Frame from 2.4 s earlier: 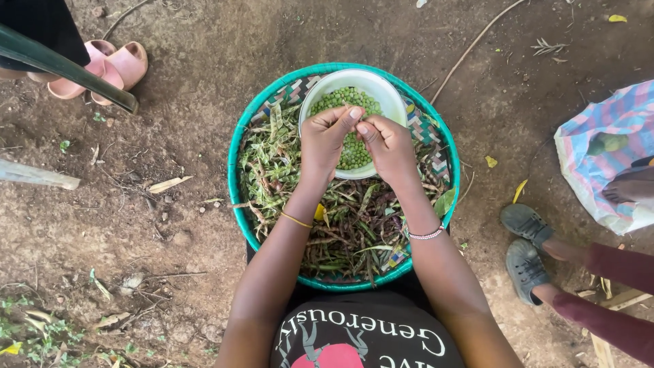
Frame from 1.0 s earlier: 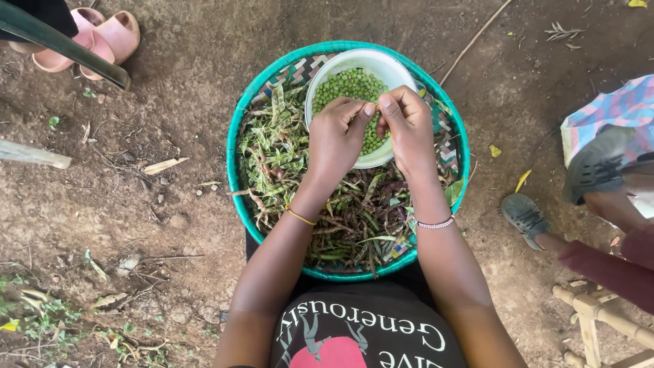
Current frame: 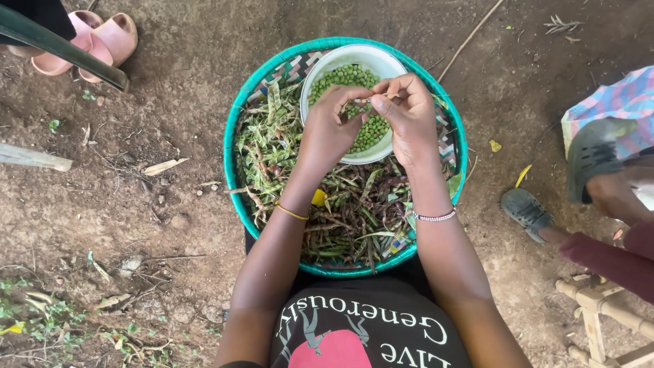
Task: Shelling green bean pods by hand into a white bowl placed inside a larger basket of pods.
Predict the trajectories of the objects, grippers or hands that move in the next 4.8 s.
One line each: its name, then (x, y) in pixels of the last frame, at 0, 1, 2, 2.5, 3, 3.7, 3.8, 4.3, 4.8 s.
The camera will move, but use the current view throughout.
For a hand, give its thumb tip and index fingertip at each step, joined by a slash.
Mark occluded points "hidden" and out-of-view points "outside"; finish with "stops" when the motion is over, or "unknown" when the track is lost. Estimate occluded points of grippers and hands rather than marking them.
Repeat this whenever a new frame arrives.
brownish bean pod: (365, 99) (203, 118) hidden hidden hidden hidden hidden hidden hidden
green bean pod: hidden hidden (372, 94) (358, 103) (359, 100) (375, 103) stops
left hand: (363, 114)/(369, 90) (223, 93)/(209, 76) (365, 96)/(368, 75) (354, 94)/(357, 89) (363, 94)/(359, 92) (369, 105)/(373, 104) (369, 105)/(373, 112) (355, 98)/(366, 112) (361, 97)/(365, 112)
right hand: (373, 96)/(389, 97) (314, 173)/(299, 112) (384, 93)/(368, 113) (366, 102)/(361, 129) (359, 103)/(358, 113) (382, 96)/(381, 105) (381, 97)/(379, 104) (379, 98)/(369, 102) (379, 100)/(375, 108)

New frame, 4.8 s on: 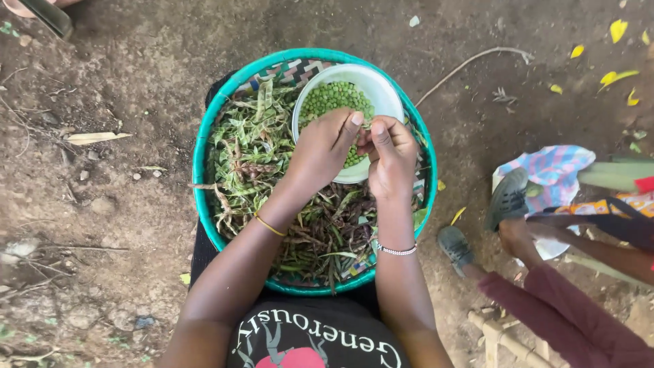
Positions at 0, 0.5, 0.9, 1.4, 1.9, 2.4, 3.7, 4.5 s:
green bean pod: (367, 124) (352, 127) (351, 129) (355, 127) (373, 115) (367, 125) (365, 120) (363, 132)
left hand: (363, 117)/(361, 132) (348, 110)/(345, 126) (338, 99)/(335, 118) (342, 104)/(344, 115) (352, 111)/(341, 116) (365, 127)/(366, 125) (358, 118)/(362, 113) (362, 122)/(364, 127)
right hand: (375, 123)/(368, 130) (355, 130)/(350, 135) (362, 135)/(359, 143) (371, 129)/(359, 123) (389, 121)/(379, 118) (372, 127)/(370, 123) (376, 123)/(371, 116) (371, 128)/(365, 126)

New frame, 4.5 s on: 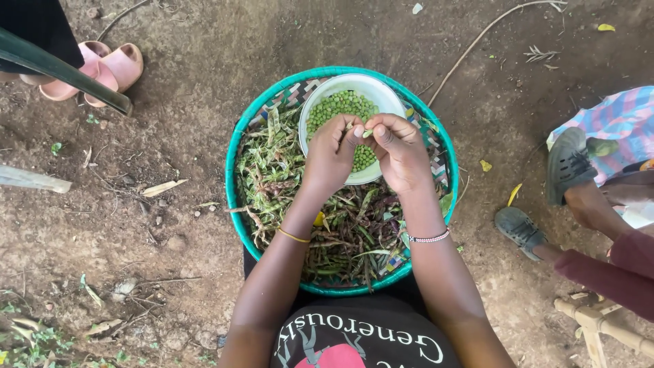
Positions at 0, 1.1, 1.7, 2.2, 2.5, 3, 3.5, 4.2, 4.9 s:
green bean pod: (365, 133) (359, 124) (287, 169) hidden hidden hidden hidden hidden hidden
green bean pod: hidden hidden hidden hidden hidden (375, 122) (374, 125) (379, 128) (358, 128)
left hand: (359, 124)/(363, 128) (353, 121)/(354, 121) (297, 171)/(294, 163) (319, 149)/(325, 151) (361, 106)/(350, 89) (372, 124)/(370, 108) (370, 126)/(371, 125) (377, 128)/(381, 139) (329, 112)/(345, 119)
right hand: (373, 127)/(368, 127) (381, 116)/(364, 116) (399, 109)/(384, 108) (379, 119)/(373, 114) (363, 141)/(360, 125) (386, 115)/(382, 114) (382, 116)/(382, 113) (392, 119)/(384, 122) (383, 120)/(373, 123)

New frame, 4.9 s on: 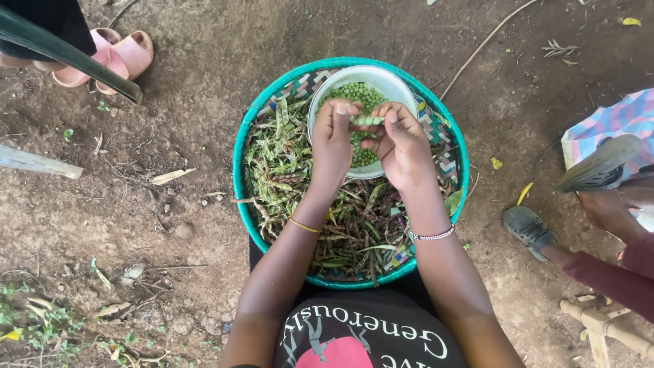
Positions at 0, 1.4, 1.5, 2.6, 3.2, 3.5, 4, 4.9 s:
green bean pod: (367, 121) (378, 125) (384, 129) (379, 114) (370, 116) (362, 118) (361, 118) (381, 117)
left hand: (338, 103)/(354, 110) (366, 115)/(373, 125) (377, 120)/(382, 127) (365, 113)/(361, 118) (357, 111)/(357, 117) (349, 107)/(350, 113) (345, 106)/(347, 113) (381, 126)/(375, 105)
right hand: (393, 112)/(383, 116) (389, 111)/(385, 110) (391, 111)/(386, 109) (384, 114)/(383, 90) (384, 114)/(380, 108) (368, 129)/(375, 119) (369, 125)/(366, 114) (373, 120)/(378, 109)

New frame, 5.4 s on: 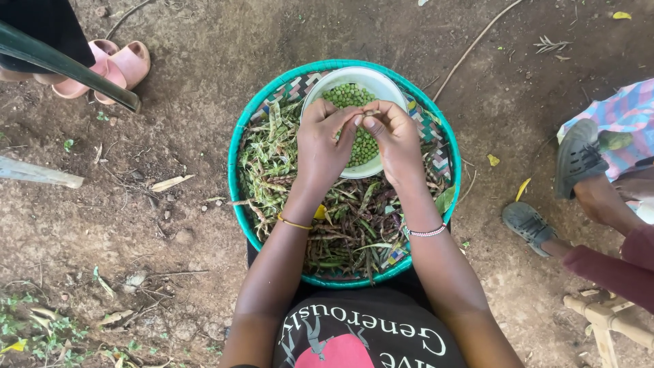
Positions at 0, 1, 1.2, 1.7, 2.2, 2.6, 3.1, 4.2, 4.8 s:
green bean pod: (366, 113) (366, 119) (366, 122) (279, 155) hidden hidden hidden hidden hidden
light green bean pod: hidden hidden hidden hidden hidden hidden hidden (392, 216) (395, 201)
left hand: (355, 115)/(360, 111) (358, 118)/(357, 122) (358, 122)/(356, 129) (289, 147)/(284, 151) (345, 206)/(350, 202) (368, 256)/(367, 264) (355, 254)/(361, 254) (310, 213)/(310, 196) (360, 231)/(363, 222)
right hand: (366, 115)/(363, 110) (377, 113)/(364, 113) (375, 114)/(364, 113) (408, 97)/(398, 104) (450, 89)/(435, 92) (440, 88)/(427, 95) (447, 121)/(437, 125) (407, 224)/(398, 219) (415, 199)/(411, 194)

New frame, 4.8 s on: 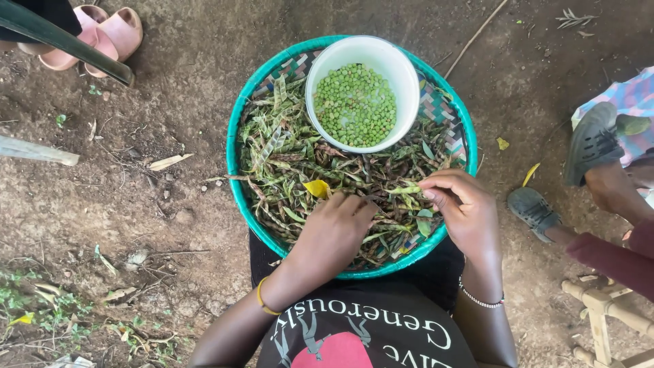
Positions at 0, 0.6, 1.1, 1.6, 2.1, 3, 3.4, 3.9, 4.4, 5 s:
light green bean pod: (406, 189) (471, 197) (470, 210) (420, 182) hidden hidden hidden hidden hidden hidden
mottled bean pod: hidden hidden hidden hidden hidden (396, 197) (379, 170) (390, 78) (388, 94) (377, 98)
left hand: (367, 219)/(370, 211) (377, 202)/(377, 203) (390, 181)/(389, 182) (401, 187)/(400, 186) (398, 218)/(399, 211) (388, 196)/(396, 196) (373, 164)/(380, 162) (374, 76)/(384, 103) (376, 89)/(389, 111) (362, 93)/(373, 111)
right hand: (427, 188)/(423, 183) (489, 171)/(474, 177) (476, 193)/(464, 180) (421, 184)/(419, 182) (423, 165)/(431, 152) (439, 168)/(438, 161) (379, 178)/(378, 169) (393, 69)/(387, 69) (397, 81)/(385, 83) (379, 95)/(375, 82)

